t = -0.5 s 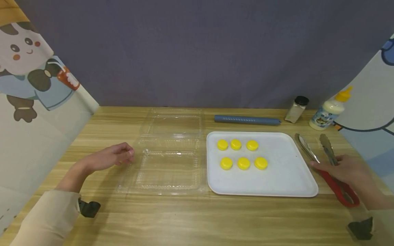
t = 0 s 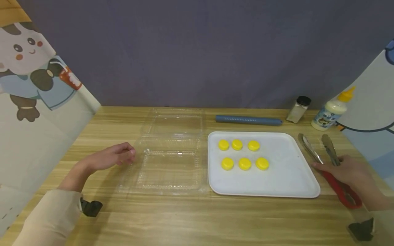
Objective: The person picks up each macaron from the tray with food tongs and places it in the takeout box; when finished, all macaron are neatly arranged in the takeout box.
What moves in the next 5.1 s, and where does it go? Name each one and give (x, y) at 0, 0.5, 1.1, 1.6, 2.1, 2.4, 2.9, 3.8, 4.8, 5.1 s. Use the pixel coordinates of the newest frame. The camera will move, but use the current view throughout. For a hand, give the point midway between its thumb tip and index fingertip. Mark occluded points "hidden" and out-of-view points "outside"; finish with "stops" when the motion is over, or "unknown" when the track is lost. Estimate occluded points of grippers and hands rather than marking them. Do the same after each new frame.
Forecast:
metal tongs with red handles: (330, 169) (329, 163) (334, 150) (338, 143) (330, 139) (324, 146) (312, 156) (306, 159) (297, 146) (283, 138)
yellow macaron: (262, 164) (262, 164) (262, 164) (262, 164) (262, 164) (262, 164) (262, 164) (263, 162) (257, 147) (246, 140)
right hand: (334, 165) (331, 163) (336, 148) (337, 142) (327, 145) (319, 151) (305, 163) (300, 169) (295, 155) (284, 148)

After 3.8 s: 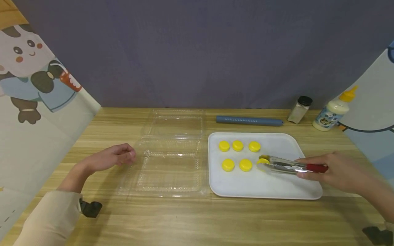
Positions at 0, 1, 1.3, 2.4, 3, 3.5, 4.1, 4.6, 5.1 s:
metal tongs with red handles: (305, 167) (300, 154) (289, 146) (217, 139) (192, 144) (180, 149) (181, 149) (198, 144) (225, 142)
yellow macaron: (263, 163) (257, 149) (247, 141) (181, 140) (161, 148) (152, 154) (152, 158) stops
right hand: (301, 170) (296, 156) (284, 149) (210, 142) (184, 148) (178, 157) (176, 155) (190, 146) (221, 144)

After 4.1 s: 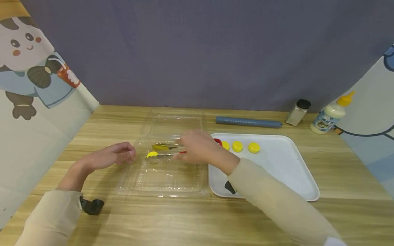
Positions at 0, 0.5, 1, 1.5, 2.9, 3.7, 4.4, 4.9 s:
metal tongs with red handles: (183, 149) (200, 144) (228, 143) (258, 144) (285, 170) (285, 169) (279, 152) (255, 147)
yellow macaron: (246, 166) (246, 166) (246, 166) (246, 166) (246, 164) (246, 161) (239, 145) (215, 144)
right hand: (178, 155) (192, 146) (223, 144) (253, 144) (280, 171) (280, 171) (274, 155) (248, 150)

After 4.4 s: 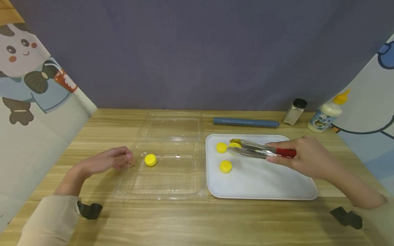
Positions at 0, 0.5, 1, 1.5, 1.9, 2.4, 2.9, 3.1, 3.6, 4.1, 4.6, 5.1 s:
metal tongs with red handles: (275, 152) (251, 148) (222, 148) (203, 151) (196, 152) (193, 153) (199, 150) (206, 148) (234, 149) (256, 159) (263, 166) (263, 169)
yellow macaron: (235, 146) (211, 145) (186, 147) (170, 153) (166, 156) (165, 158) stops
right hand: (270, 155) (244, 150) (214, 151) (194, 154) (188, 156) (190, 161) (189, 153) (198, 151) (226, 152) (248, 161) (256, 168) (256, 172)

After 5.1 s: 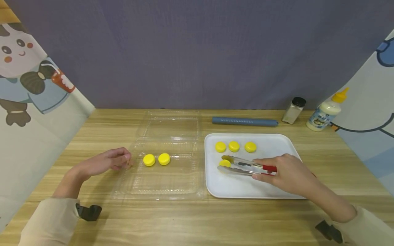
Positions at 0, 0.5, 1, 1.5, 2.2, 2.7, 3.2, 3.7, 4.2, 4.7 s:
metal tongs with red handles: (262, 169) (262, 170) (263, 161) (249, 153) (218, 151) (211, 151) (206, 154) (204, 154) (210, 153) (224, 148)
yellow macaron: (225, 165) (226, 164) (224, 154) (210, 147) (183, 150) (178, 151) (178, 156) (179, 158) stops
right hand: (255, 171) (255, 172) (255, 164) (241, 155) (210, 154) (201, 155) (202, 163) (203, 163) (201, 157) (216, 150)

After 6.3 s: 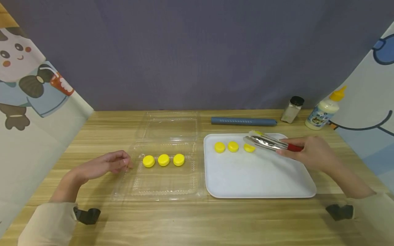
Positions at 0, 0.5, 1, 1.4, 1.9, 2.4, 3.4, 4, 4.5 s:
metal tongs with red handles: (288, 147) (284, 151) (283, 154) (285, 153) (280, 150) (265, 146) (204, 156) (185, 164) (176, 167)
yellow macaron: (249, 148) (249, 148) (251, 145) (253, 143) (246, 139) (228, 137) (168, 156) (150, 168) (146, 173)
right hand: (282, 147) (279, 152) (278, 154) (280, 153) (276, 150) (258, 147) (195, 159) (175, 168) (167, 172)

